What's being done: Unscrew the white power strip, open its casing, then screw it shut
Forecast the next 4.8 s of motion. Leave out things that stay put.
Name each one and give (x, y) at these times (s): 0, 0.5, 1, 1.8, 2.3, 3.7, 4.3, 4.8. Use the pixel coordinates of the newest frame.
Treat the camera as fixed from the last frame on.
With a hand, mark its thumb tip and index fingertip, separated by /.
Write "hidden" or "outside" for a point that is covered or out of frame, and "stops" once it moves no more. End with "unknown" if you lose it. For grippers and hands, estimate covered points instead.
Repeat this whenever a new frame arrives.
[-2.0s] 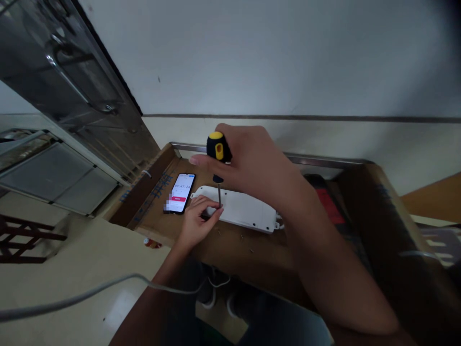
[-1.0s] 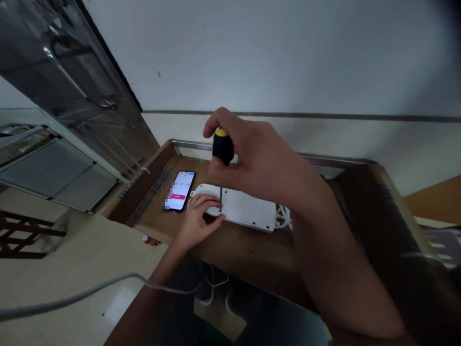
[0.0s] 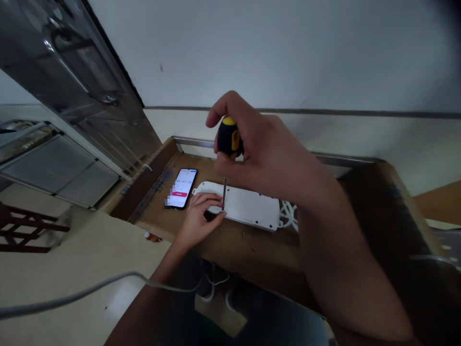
black and yellow screwdriver: (228, 156) (224, 158) (221, 156) (220, 159) (212, 164) (235, 134) (215, 144) (209, 148)
left hand: (224, 212)/(222, 208) (223, 211)/(223, 208) (223, 208)/(222, 209) (222, 207)/(226, 201) (225, 204)/(220, 205) (224, 215)/(207, 178) (216, 202)/(202, 180) (210, 198)/(199, 180)
right hand: (226, 158)/(211, 133) (222, 162)/(212, 143) (216, 157)/(209, 136) (212, 154)/(194, 127) (189, 169)/(216, 158) (217, 121)/(243, 120) (200, 136)/(220, 134) (196, 141)/(212, 136)

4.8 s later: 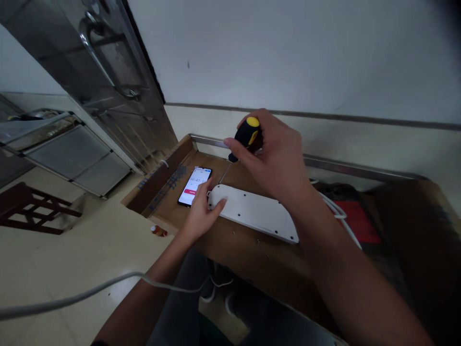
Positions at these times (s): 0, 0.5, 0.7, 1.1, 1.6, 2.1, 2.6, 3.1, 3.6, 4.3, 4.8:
black and yellow screwdriver: (238, 148) (238, 148) (237, 149) (237, 149) (238, 147) (237, 149) (226, 149) (213, 147) (218, 141) (225, 143) (222, 139)
left hand: (225, 199)/(215, 179) (226, 197)/(214, 173) (226, 195)/(216, 175) (229, 194)/(222, 180) (228, 194)/(221, 180) (225, 192)/(222, 183) (225, 192)/(222, 183) (225, 193)/(221, 183) (229, 183)/(229, 171) (221, 167)/(227, 169) (221, 166)/(222, 167)
right hand: (227, 140)/(241, 136) (226, 144)/(240, 135) (225, 144)/(239, 135) (224, 146)/(239, 134) (227, 144)/(241, 133) (223, 148)/(237, 135) (217, 151)/(227, 123) (202, 144)/(210, 128) (203, 134)/(223, 127) (209, 136)/(228, 132) (207, 148)/(224, 143)

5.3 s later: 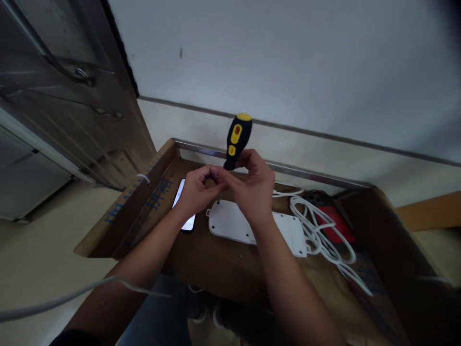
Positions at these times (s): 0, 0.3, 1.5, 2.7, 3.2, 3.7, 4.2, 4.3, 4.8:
black and yellow screwdriver: (233, 155) (227, 157) (230, 153) (234, 147) (239, 144) stops
right hand: (217, 168)/(230, 161) (211, 176)/(227, 159) (223, 168)/(230, 151) (230, 168)/(231, 146) (230, 166)/(231, 152) (232, 164)/(234, 152) (233, 165)/(231, 151) stops

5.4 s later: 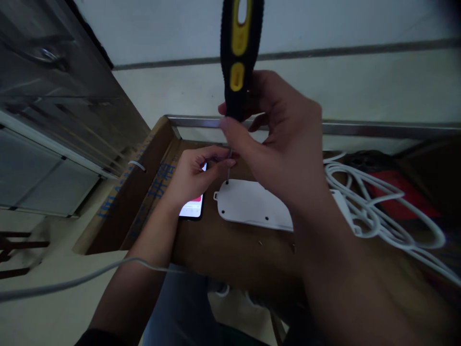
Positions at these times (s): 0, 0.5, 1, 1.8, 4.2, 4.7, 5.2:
black and yellow screwdriver: (237, 85) (248, 82) (224, 91) (244, 94) (197, 131) (202, 129) (189, 140)
left hand: (236, 165)/(236, 163) (234, 165)/(233, 162) (236, 171)/(230, 166) (229, 152)/(233, 152) unknown
right hand: (226, 122)/(225, 94) (228, 120)/(228, 90) (219, 129)/(220, 104) (222, 120)/(221, 104) (193, 178)/(207, 138) (179, 183)/(213, 148) (203, 174)/(195, 155)

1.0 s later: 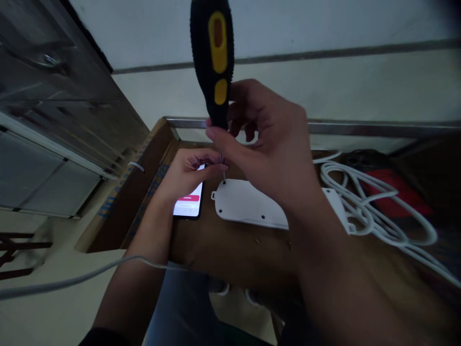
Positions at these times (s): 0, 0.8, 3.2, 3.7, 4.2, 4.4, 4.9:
black and yellow screwdriver: (218, 96) (236, 99) (189, 136) (194, 134) (184, 143) (215, 135) (211, 134)
left hand: (232, 172)/(227, 167) (225, 153)/(229, 153) unknown
right hand: (212, 132)/(213, 109) (215, 124)/(215, 108) (186, 179)/(199, 142) (174, 184)/(204, 151) (195, 175)/(188, 157) (172, 180)/(202, 141) (201, 177)/(210, 149)

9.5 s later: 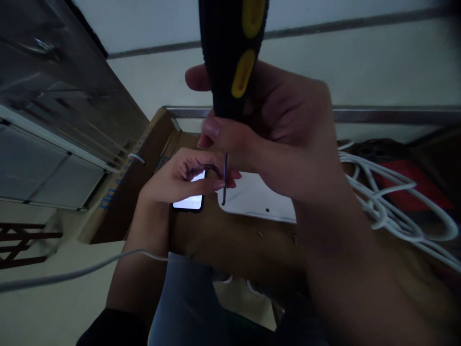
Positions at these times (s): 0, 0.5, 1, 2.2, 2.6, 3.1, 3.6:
black and yellow screwdriver: (231, 86) (237, 84) (267, 85) (374, 92) (337, 113) (344, 116) (322, 120)
left hand: (226, 190)/(231, 187) (233, 195)/(238, 187) (268, 204)/(268, 195) (292, 208)/(276, 202) (290, 212)/(282, 205) (289, 209)/(287, 207) (287, 210)/(277, 205)
right hand: (211, 125)/(196, 98) (215, 119)/(200, 98) (240, 134)/(243, 124) unknown

